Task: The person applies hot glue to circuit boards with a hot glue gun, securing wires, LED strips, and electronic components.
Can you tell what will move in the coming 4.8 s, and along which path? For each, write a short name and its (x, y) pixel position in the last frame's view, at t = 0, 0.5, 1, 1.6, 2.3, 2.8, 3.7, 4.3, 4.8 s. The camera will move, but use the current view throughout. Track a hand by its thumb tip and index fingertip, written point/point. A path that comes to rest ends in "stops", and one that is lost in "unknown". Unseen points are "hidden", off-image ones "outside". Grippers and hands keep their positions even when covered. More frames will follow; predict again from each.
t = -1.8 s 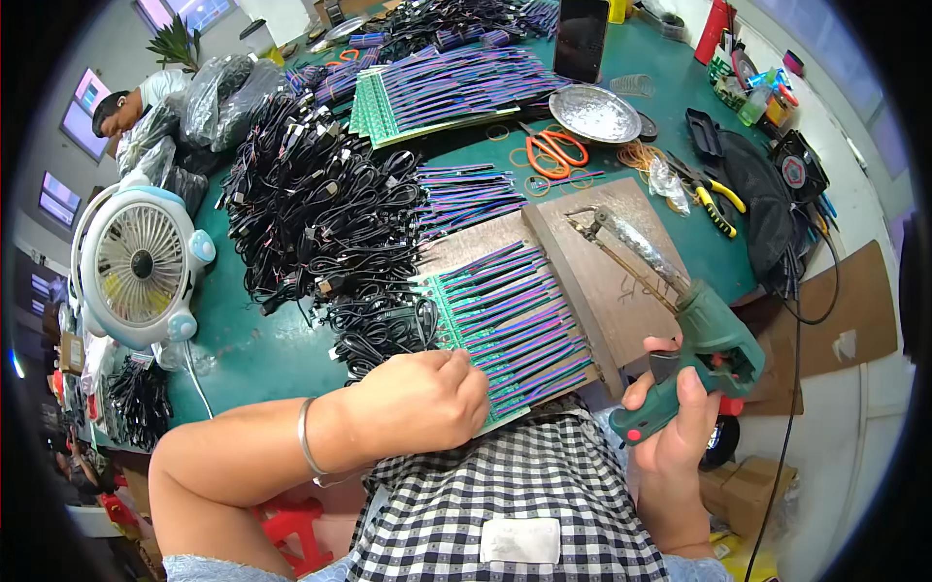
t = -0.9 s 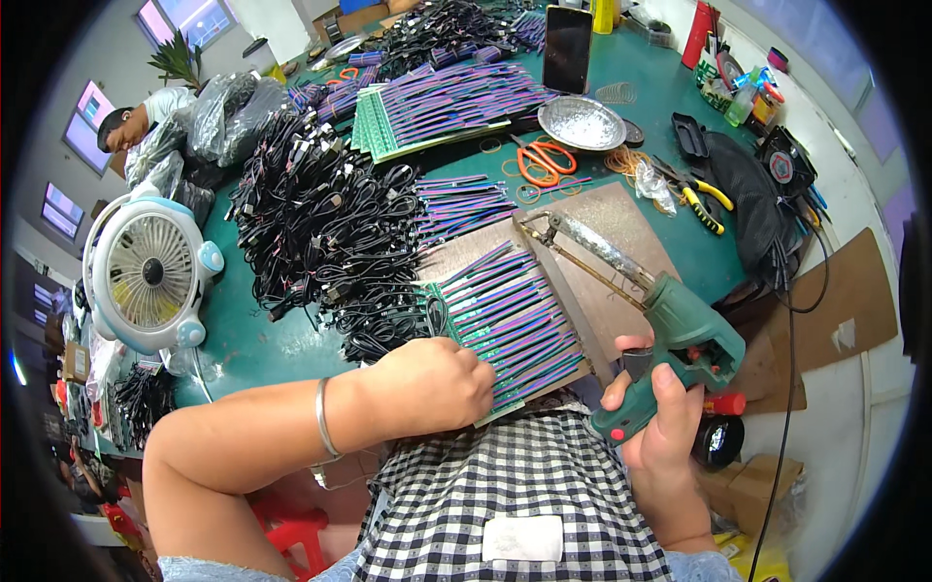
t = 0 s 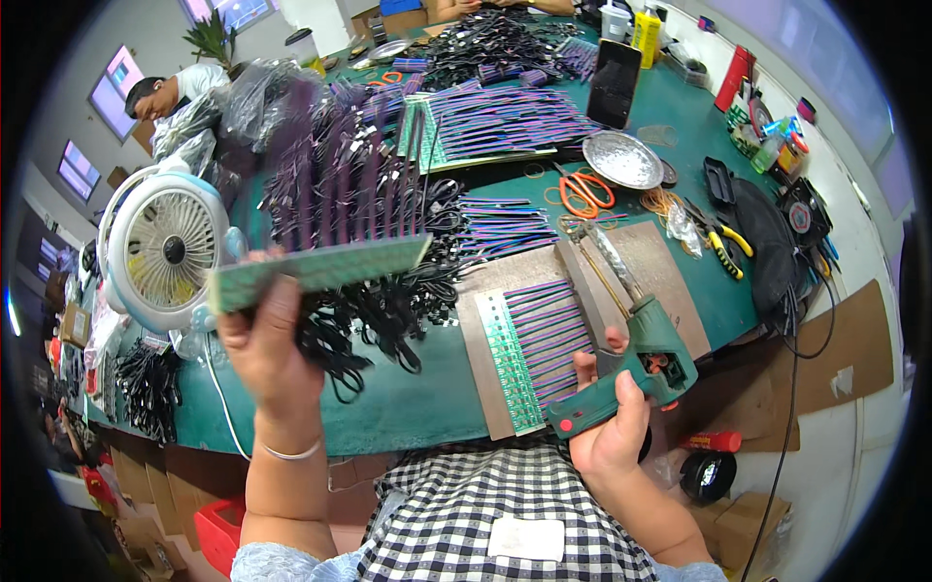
green glue/soldering gun: (648, 335) (643, 330) (657, 332) (656, 329) (657, 340) (646, 341) (682, 348) (685, 456) (650, 390)
circuit board with colored wires and black cables: (320, 268) (146, 253) (48, 337) (148, 351) (124, 365) (142, 361) stops
circuit board with colored wires: (508, 362) (508, 362) (508, 362) (508, 362) (508, 362) (513, 366) (512, 383) stops
left hand: (285, 286)/(256, 258) (110, 309)/(110, 298) (50, 347)/(43, 338) (165, 374)/(144, 358) (115, 374)/(96, 366) (529, 429)/(558, 368) (406, 347)/(404, 320) (400, 349)/(396, 344) (503, 440)/(510, 432)
right hand: (626, 373)/(632, 328) (623, 370)/(620, 329) (642, 364)/(630, 332) (643, 365)/(633, 336) (642, 376)/(635, 340) (620, 387)/(629, 337) (677, 382)/(673, 339) (663, 489)/(639, 443) (605, 439)/(589, 420)

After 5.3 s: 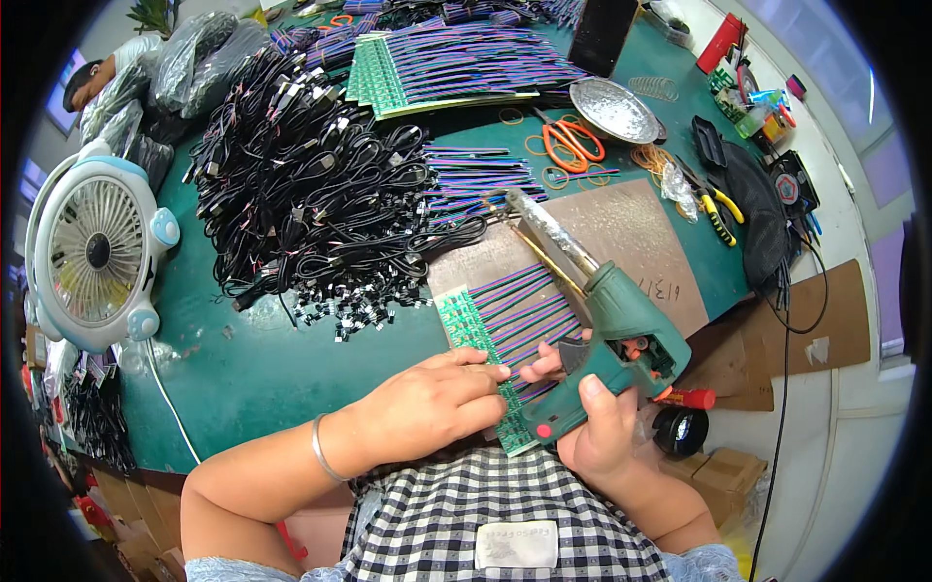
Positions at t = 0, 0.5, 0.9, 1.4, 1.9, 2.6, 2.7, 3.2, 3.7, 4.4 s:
green glue/soldering gun: (619, 306) (613, 305) (600, 372) (575, 303) (597, 312) (581, 370) (583, 369) (759, 264) (738, 258) (755, 265)
small black electronic component: hidden hidden hidden hidden hidden (559, 432) (554, 431) (421, 372) (425, 367) (423, 376)
left hand: (486, 420)/(494, 408) (479, 412)/(488, 406) (492, 459)/(489, 456) (468, 420)/(481, 414) (480, 434)/(480, 420) (564, 454)/(566, 448) (555, 457)/(555, 448) (424, 376)/(415, 370) (428, 367)/(421, 363) (426, 379)/(414, 371)
right hand: (586, 379)/(576, 331) (578, 374)/(573, 324) (553, 438)/(543, 419) (526, 375)/(530, 340) (540, 389)/(542, 355) (569, 442)/(562, 424) (560, 444)/(553, 431) (721, 313)/(724, 271) (707, 306)/(708, 262) (718, 302)/(726, 267)

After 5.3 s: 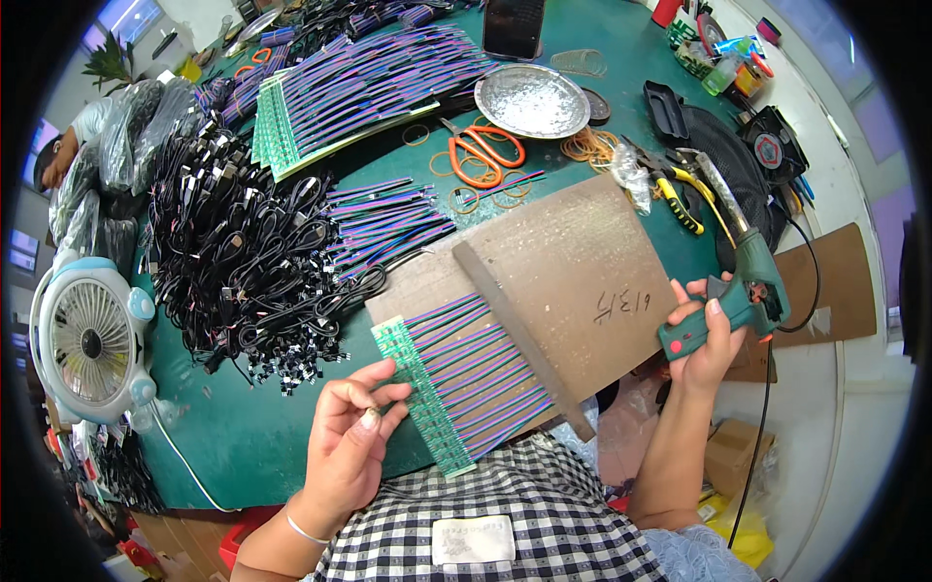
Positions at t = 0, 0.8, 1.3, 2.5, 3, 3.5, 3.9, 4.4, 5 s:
green glue/soldering gun: (754, 269) (704, 426) (520, 406) (523, 380) (608, 408) (591, 422) (584, 421) (582, 432) (583, 439)
small black electronic component: (374, 412) (450, 442) (480, 470) (480, 450) (389, 342) stops
left hand: (373, 412)/(367, 404) (446, 448)/(439, 440) (475, 475)/(464, 464) (472, 456)/(472, 446) (387, 360)/(381, 351) (396, 351)/(390, 344) stops
right hand: (712, 303)/(722, 269) (646, 476)/(630, 430) (491, 471)/(489, 445) (490, 449)/(488, 439) (564, 449)/(556, 399) (548, 454)/(550, 426) (542, 459)/(548, 436) (549, 470)/(555, 432) (548, 470)/(553, 439)

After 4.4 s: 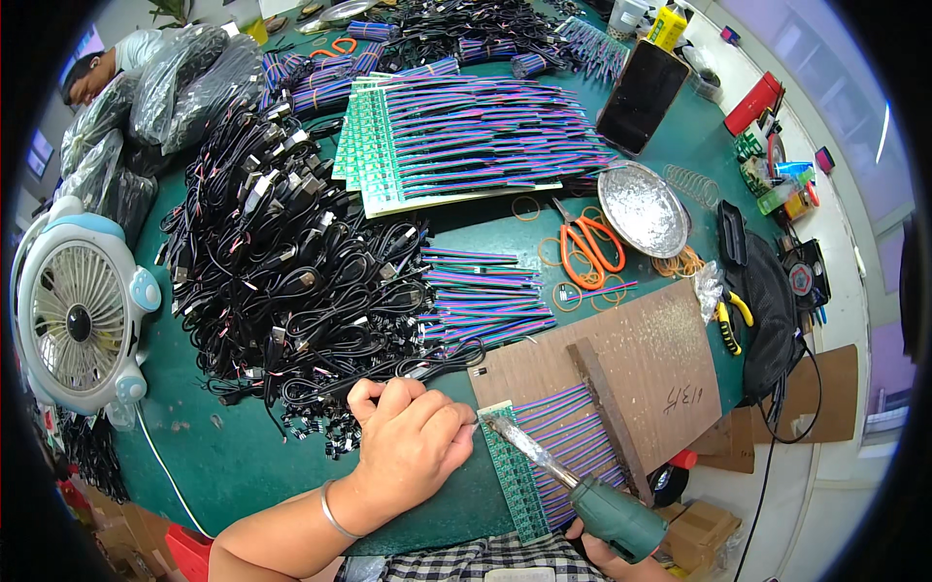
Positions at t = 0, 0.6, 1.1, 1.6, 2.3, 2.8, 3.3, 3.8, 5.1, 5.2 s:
green glue/soldering gun: (606, 511) (607, 517) (608, 515) (609, 515) (603, 513) (605, 512) (633, 499) (638, 497) (593, 523) (593, 523)
small black electronic component: (482, 370) (482, 370) (482, 370) (482, 370) (482, 370) (482, 370) (482, 370) (481, 363) (480, 431) (480, 431)
left hand: (464, 429)/(464, 421) (460, 429)/(464, 422) (463, 430)/(463, 422) (463, 429)/(463, 421) (464, 431)/(463, 425) (459, 428)/(458, 422) (437, 409)/(445, 399) (456, 390)/(464, 383) (461, 451)/(474, 441) (460, 452)/(471, 441)
right hand: (571, 541)/(581, 508) (571, 541)/(580, 515) (570, 539)/(579, 517) (568, 533)/(575, 516) (567, 541)/(580, 509) (578, 532)/(584, 511) (594, 527)/(593, 505) (609, 527)/(605, 493) (562, 529)/(561, 534) (561, 526)/(560, 533)

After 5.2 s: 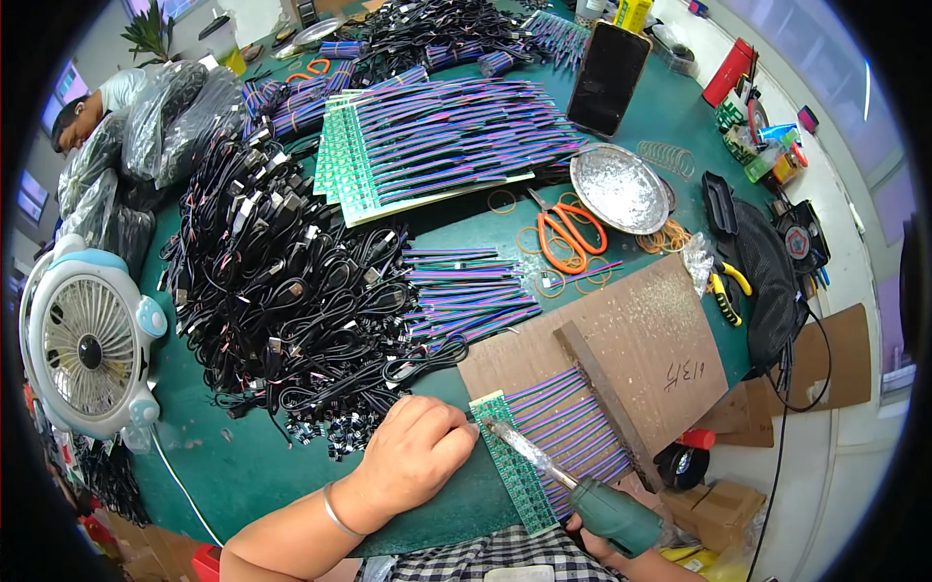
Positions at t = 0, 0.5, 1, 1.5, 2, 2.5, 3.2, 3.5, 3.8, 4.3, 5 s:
green glue/soldering gun: (606, 511) (601, 515) (612, 518) (633, 506) (633, 501) (626, 505) (608, 516) (603, 515) (597, 517) (603, 521) (638, 510)
small black electronic component: hidden hidden hidden hidden (418, 426) (468, 441) (482, 436) stops
left hand: (460, 447)/(468, 435) (462, 448)/(471, 434) (467, 444)/(468, 435) (392, 412)/(401, 406) (409, 430)/(416, 415) (452, 448)/(459, 441) (463, 446)/(470, 441) (467, 447)/(474, 443) (467, 448)/(475, 443) (468, 446)/(476, 441) (352, 419)/(350, 415)
right hand: (573, 516)/(573, 523) (573, 521)/(568, 526) (583, 520)/(575, 527) (589, 513)/(588, 512) (595, 512)/(596, 503) (595, 511)/(589, 518) (581, 528)/(577, 531) (577, 522)/(574, 526) (571, 520)/(573, 508) (572, 522)/(576, 517) (598, 516)/(597, 502)

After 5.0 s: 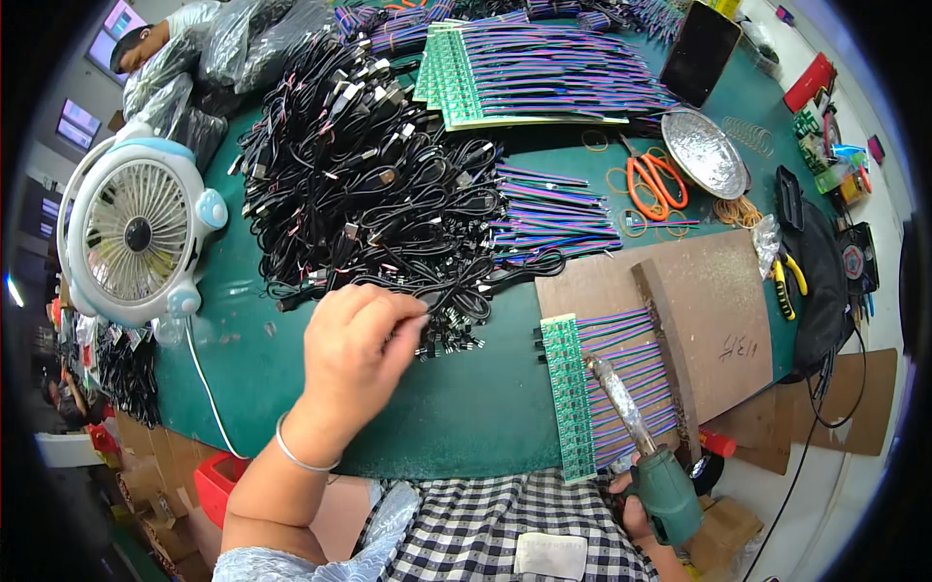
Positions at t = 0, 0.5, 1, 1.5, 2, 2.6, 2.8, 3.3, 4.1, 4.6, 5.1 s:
green glue/soldering gun: (664, 487) (659, 488) (642, 490) (634, 407) (658, 412) (666, 490) (639, 489) (631, 491) (625, 499) (637, 497) (654, 491)
small black electronic component: hidden (471, 342) (521, 388) (591, 464) (595, 465) (545, 375) stops
left hand: (416, 323)/(416, 316) (446, 357)/(462, 348) (497, 404)/(512, 391) (577, 464)/(577, 452) (577, 468)/(587, 460) (528, 380)/(527, 378) (531, 380)/(527, 377) (529, 381)/(527, 377) (528, 380)/(526, 376) (526, 378)/(526, 376) (477, 382)/(485, 375)
right hand: (626, 485)/(627, 470) (615, 490)/(621, 473) (597, 493)/(610, 464) (591, 468)/(603, 443) (596, 464)/(597, 452) (623, 499)/(628, 480) (611, 497)/(608, 491) (596, 492)/(597, 489) (601, 495)/(600, 490) (611, 487)/(607, 485) (627, 487)/(621, 481)

